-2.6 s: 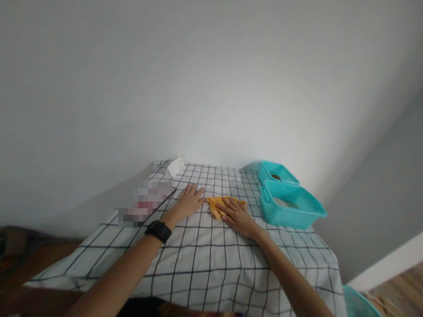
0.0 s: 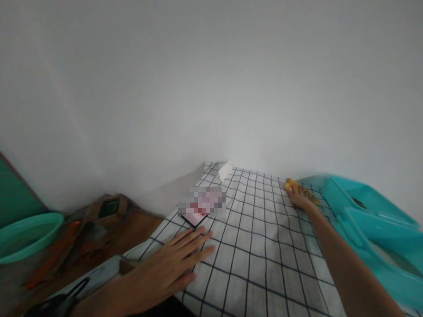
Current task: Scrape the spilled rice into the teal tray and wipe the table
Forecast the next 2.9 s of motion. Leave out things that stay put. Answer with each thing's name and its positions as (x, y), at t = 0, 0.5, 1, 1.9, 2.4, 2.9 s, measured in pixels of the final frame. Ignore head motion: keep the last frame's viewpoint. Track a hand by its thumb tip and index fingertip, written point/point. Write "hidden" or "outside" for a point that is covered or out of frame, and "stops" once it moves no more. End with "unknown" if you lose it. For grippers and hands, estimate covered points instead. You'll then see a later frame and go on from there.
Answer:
yellow cloth: hidden (241, 225) (247, 308) (316, 296) outside (307, 233)
left hand: (191, 270)/(217, 251) (164, 264)/(194, 253) (173, 269)/(210, 267) (233, 295)/(263, 271) (229, 285)/(265, 270) (227, 291)/(265, 271)

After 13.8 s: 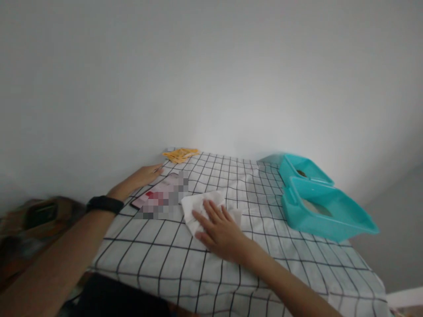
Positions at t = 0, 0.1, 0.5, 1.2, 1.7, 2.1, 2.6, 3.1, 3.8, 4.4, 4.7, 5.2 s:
white paper tissue: (210, 216) (238, 206) (255, 217) (291, 243) (416, 283) (274, 240) (272, 225) (210, 215) (256, 226) (162, 196) (133, 246) (257, 212)
smartphone with pink screen: (159, 194) (159, 194) (159, 194) (159, 194) (159, 194) (159, 194) (163, 193) (166, 189) (143, 189) (115, 191) (133, 195) (157, 212)
left hand: (166, 172)/(165, 167) (166, 172)/(165, 166) (167, 172)/(166, 167) (167, 171)/(166, 165) (168, 170)/(167, 165) (165, 165)/(163, 160) (159, 201)/(152, 179) (160, 206)/(163, 179) (129, 209)/(134, 182) (103, 216)/(104, 181) (121, 219)/(124, 187) (143, 233)/(156, 201)
right hand: (197, 235)/(193, 213) (228, 220)/(224, 202) unknown

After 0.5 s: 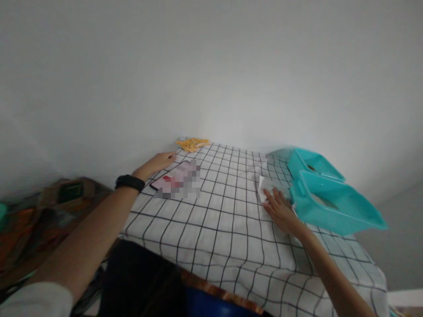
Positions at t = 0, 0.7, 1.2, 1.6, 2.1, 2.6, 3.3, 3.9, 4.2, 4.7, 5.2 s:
white paper tissue: (261, 206) (295, 231) (417, 277) (279, 227) (277, 214) (218, 201) (261, 214) (175, 180) (153, 220) (263, 201) (233, 182)
smartphone with pink screen: (175, 178) (175, 178) (175, 178) (175, 178) (176, 177) (179, 174) (161, 173) (137, 171) (152, 176) (172, 194) (171, 185)
left hand: (179, 160)/(178, 155) (178, 158)/(178, 153) (180, 158)/(179, 153) (177, 153)/(175, 148) (174, 184)/(166, 164) (173, 189)/(176, 165) (149, 189)/(151, 166) (129, 192)/(128, 162) (144, 196)/(144, 169) (161, 211)/(171, 184) (166, 202)/(164, 177)

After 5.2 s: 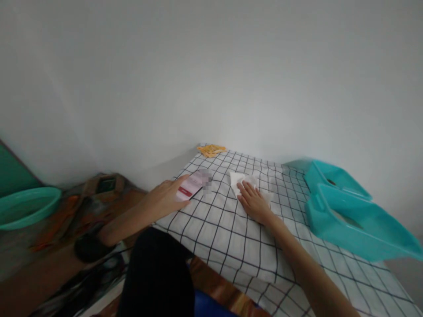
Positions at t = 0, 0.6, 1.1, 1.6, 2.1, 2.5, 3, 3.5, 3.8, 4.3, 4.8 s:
white paper tissue: (247, 188) (250, 194) (251, 196) (234, 201) (269, 182) (277, 186) (293, 198) (252, 175) (205, 164) (246, 169) (277, 189)
left hand: (187, 199)/(186, 177) (191, 193)/(187, 171) (186, 171)/(180, 171) (183, 167)/(177, 168) (186, 164)/(183, 169) (185, 164)/(183, 169) (184, 164)/(184, 169) (186, 167)/(187, 168) stops
right hand: (240, 197)/(238, 185) (243, 204)/(239, 191) (242, 204)/(239, 191) (230, 212)/(225, 197) (252, 186)/(255, 177) (268, 186)/(277, 183) (281, 197)/(290, 193) (241, 177)/(245, 171) (207, 170)/(200, 166) (244, 176)/(241, 169) (272, 199)/(270, 190)

